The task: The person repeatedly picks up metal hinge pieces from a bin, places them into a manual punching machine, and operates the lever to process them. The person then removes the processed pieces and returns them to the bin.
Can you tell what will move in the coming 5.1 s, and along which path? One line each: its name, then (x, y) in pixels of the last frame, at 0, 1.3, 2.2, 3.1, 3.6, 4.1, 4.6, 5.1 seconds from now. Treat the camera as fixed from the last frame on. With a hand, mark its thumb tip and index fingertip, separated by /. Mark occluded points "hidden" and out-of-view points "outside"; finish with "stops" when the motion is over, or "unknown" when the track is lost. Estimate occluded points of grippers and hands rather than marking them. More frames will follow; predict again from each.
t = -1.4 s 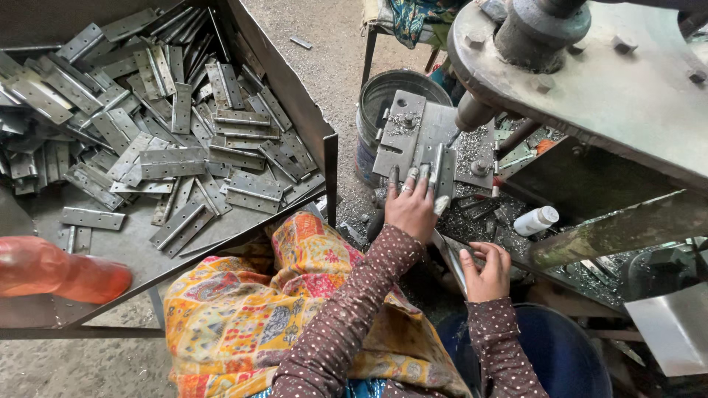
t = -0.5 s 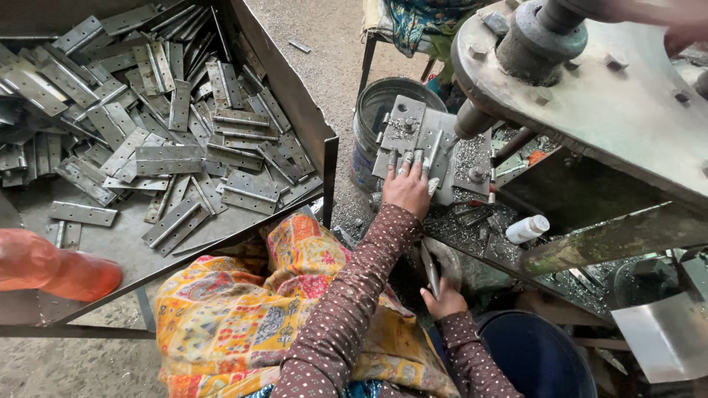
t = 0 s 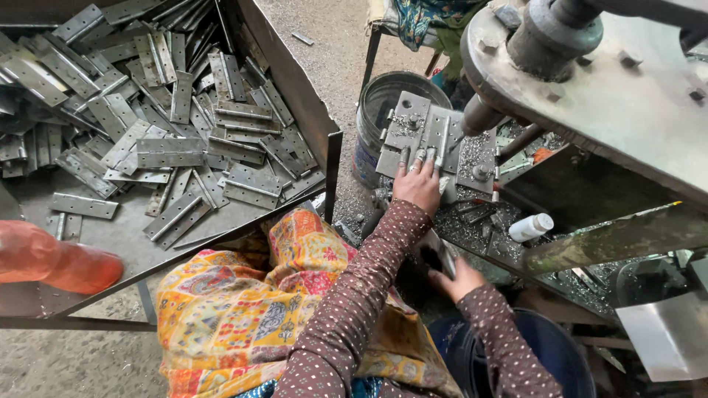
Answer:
metal machine lever handle: (447, 261) (468, 259) (459, 257) (439, 266) (449, 259) (439, 269) stops
steel hinge with holes: (445, 138) (449, 123) (449, 123) (449, 123) (449, 123) (449, 123) hidden hidden
steel hinge with holes: (177, 220) (177, 220) (268, 169) (443, 167) (441, 166) (440, 171) (442, 153) (447, 142)
left hand: (434, 184)/(432, 171) (263, 187)/(244, 166) (262, 183)/(253, 163) (438, 188)/(432, 173) (433, 199)/(428, 180) (426, 195)/(426, 180) (428, 195)/(426, 178) (440, 181)/(437, 165)
right hand: (434, 276)/(452, 269) (451, 276)/(453, 266) (442, 269)/(462, 256) (431, 284)/(449, 277) (438, 273)/(460, 268) (428, 285)/(449, 277) (424, 292)/(437, 289) (429, 285)/(448, 276)

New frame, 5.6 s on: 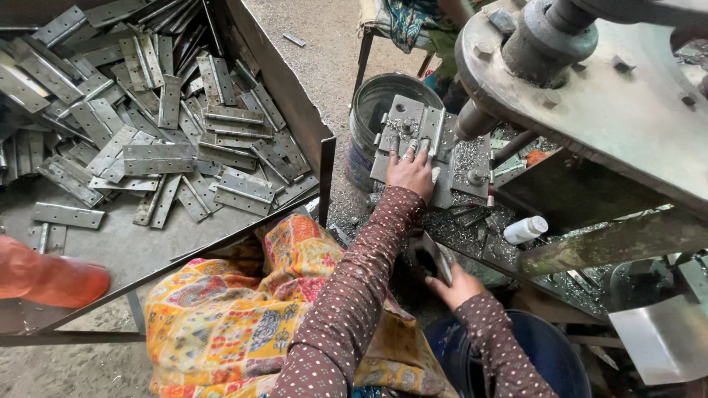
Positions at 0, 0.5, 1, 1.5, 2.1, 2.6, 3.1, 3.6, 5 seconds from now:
metal machine lever handle: (442, 265) (447, 265) (451, 277) (451, 276) (432, 268) (444, 263) (428, 277) (429, 272) (438, 272)
steel hinge with holes: (438, 134) (437, 141) (444, 208) (406, 170) (432, 166) (432, 160) (431, 162) (437, 144) (446, 128)
left hand: (429, 173)/(427, 157) (430, 182)/(427, 173) (440, 214)/(437, 204) (412, 183)/(410, 158) (427, 189)/(421, 167) (420, 196)/(418, 181) (420, 197)/(419, 182) (426, 189)/(425, 174) (433, 174)/(435, 163)
right hand: (432, 283)/(451, 273) (444, 270)/(458, 268) (460, 257)/(475, 251) (457, 261)/(470, 254) (424, 278)/(450, 262) (430, 282)/(451, 273) (419, 294)/(440, 280) (419, 292)/(434, 285) (428, 288)/(447, 280)

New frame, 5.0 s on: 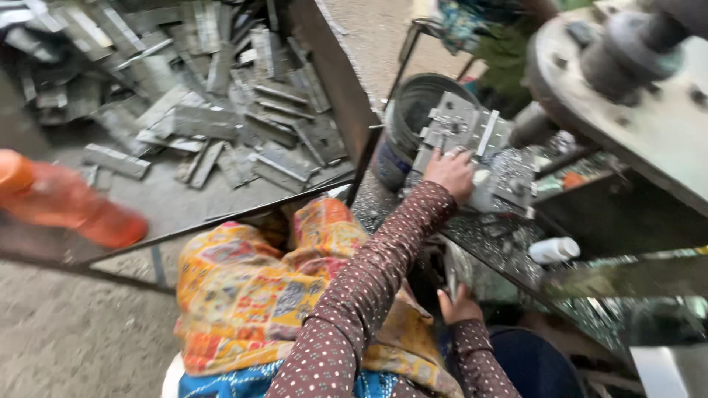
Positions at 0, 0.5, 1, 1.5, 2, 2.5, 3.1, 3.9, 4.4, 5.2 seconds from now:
metal machine lever handle: (451, 276) (489, 264) (479, 261) (466, 268) (462, 268) (444, 272) (446, 267) (442, 273) (439, 274) (466, 273)
steel hinge with holes: (199, 163) (208, 164) (201, 146) (335, 112) (463, 180) (478, 167) (477, 152) (481, 144) (482, 132) (493, 208)
left hand: (469, 177)/(472, 166) (221, 163)/(193, 147) (208, 160)/(204, 169) (332, 149)/(325, 133) (437, 207)/(439, 186) (455, 194)/(453, 177) (459, 177)/(457, 167) (460, 187)/(459, 173) (458, 169)/(460, 159) (468, 211)/(471, 200)
right hand: (440, 290)/(459, 285) (461, 266)/(476, 266) (453, 259)/(465, 264) (450, 274)/(467, 276) (447, 278)/(468, 275) (435, 284)/(449, 282) (439, 280)/(456, 277) (426, 292)/(443, 289) (430, 289)/(449, 283) (484, 258)/(500, 253)

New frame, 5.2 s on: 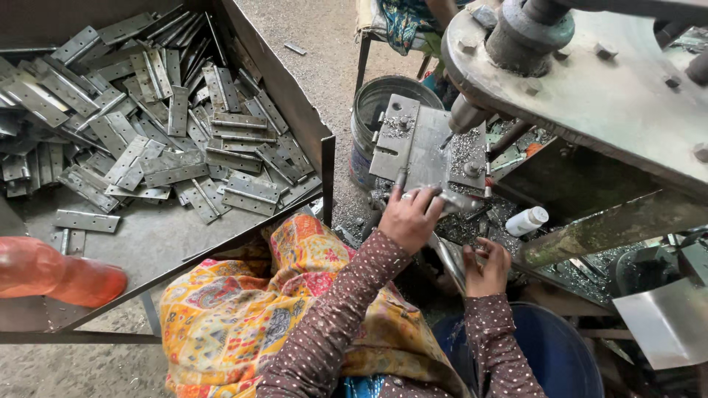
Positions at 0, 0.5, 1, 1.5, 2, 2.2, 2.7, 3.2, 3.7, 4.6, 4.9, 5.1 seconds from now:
metal machine lever handle: (452, 265) (456, 266) (439, 261) (446, 254) (439, 265) (443, 267) (447, 259) (439, 266) (437, 263) (462, 258) (467, 256) (474, 257)
steel hinge with holes: (451, 200) (412, 164) (432, 165) (431, 161) (432, 164) (430, 156) (432, 154) (432, 154) (436, 130) (434, 118) stops
left hand: (437, 205)/(438, 194) (412, 182)/(399, 161) (424, 188)/(423, 171) (422, 186)/(421, 169) (419, 191)/(420, 177) (422, 185)/(422, 168) (423, 191)/(422, 175) (421, 185)/(422, 172) (427, 181)/(427, 171) (337, 164)/(328, 149) (249, 123)/(242, 104) (247, 117)/(232, 92)
right hand: (466, 247)/(482, 239) (463, 251)/(473, 245) (434, 272)/(451, 259) (431, 270)/(453, 259) (430, 279)/(450, 265) (432, 283)/(451, 277) (433, 274)/(454, 267) (430, 279)/(449, 266) (427, 283)/(447, 268) (451, 273)/(464, 273) (449, 266)/(462, 261) (455, 266)/(468, 263)

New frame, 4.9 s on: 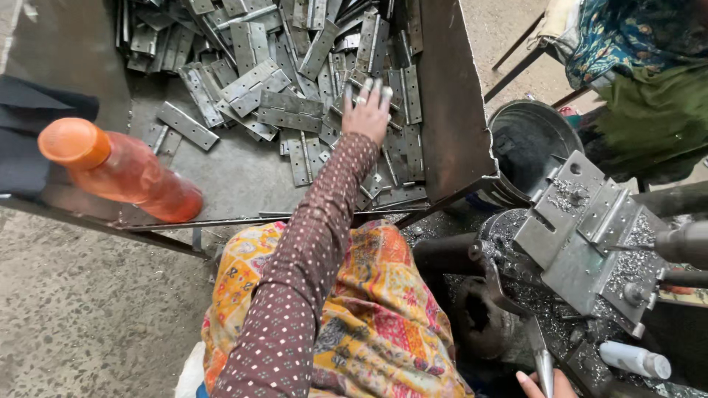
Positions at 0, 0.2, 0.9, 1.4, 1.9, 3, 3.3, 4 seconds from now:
metal machine lever handle: (544, 370) (549, 373) (560, 374) (549, 364) (530, 372) (515, 361) (499, 357) (513, 363)
steel hinge with holes: hidden hidden hidden (355, 115) (538, 273) (586, 282) (593, 275) (585, 257)
left hand: (384, 111)/(387, 86) (379, 99)/(377, 64) (338, 128)/(331, 101) (335, 119)/(337, 105) (512, 252)/(507, 237) (558, 312)/(562, 284) (555, 308)/(560, 283) (557, 286)/(556, 270)
right hand: (517, 368)/(534, 370) (521, 368)/(537, 373) (532, 371)/(549, 377) (524, 367)/(537, 372) (510, 373)/(528, 380) (491, 372)/(518, 373) (478, 371)/(500, 371) (497, 369)/(522, 371)

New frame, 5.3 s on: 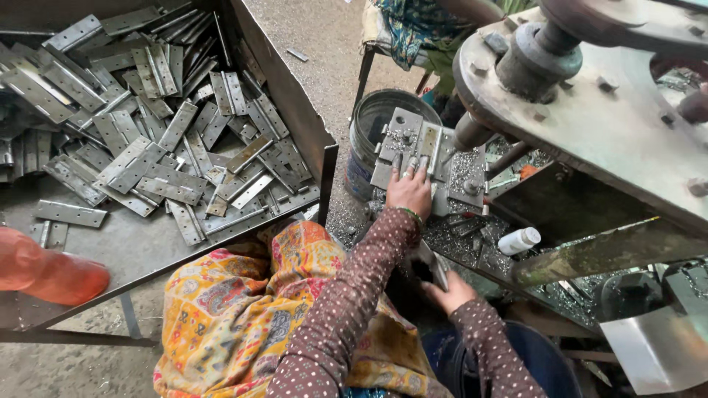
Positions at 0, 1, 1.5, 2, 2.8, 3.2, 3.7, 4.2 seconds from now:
steel hinge with holes: (435, 149) (434, 216) (402, 166) (430, 173) (431, 155) (428, 167) (436, 144) (436, 136)
left hand: (425, 186)/(424, 177) (425, 232)/(429, 216) (424, 187)/(427, 166) (423, 206)/(420, 187) (424, 180)/(421, 168) (419, 199)/(418, 183) (425, 194)/(426, 183) (428, 171)/(427, 167)
right hand: (427, 284)/(445, 279) (459, 260)/(475, 253) (456, 260)/(471, 252) (452, 261)/(466, 253) (426, 281)/(448, 271) (421, 291)/(444, 274) (418, 295)/(439, 280) (422, 290)/(442, 277)

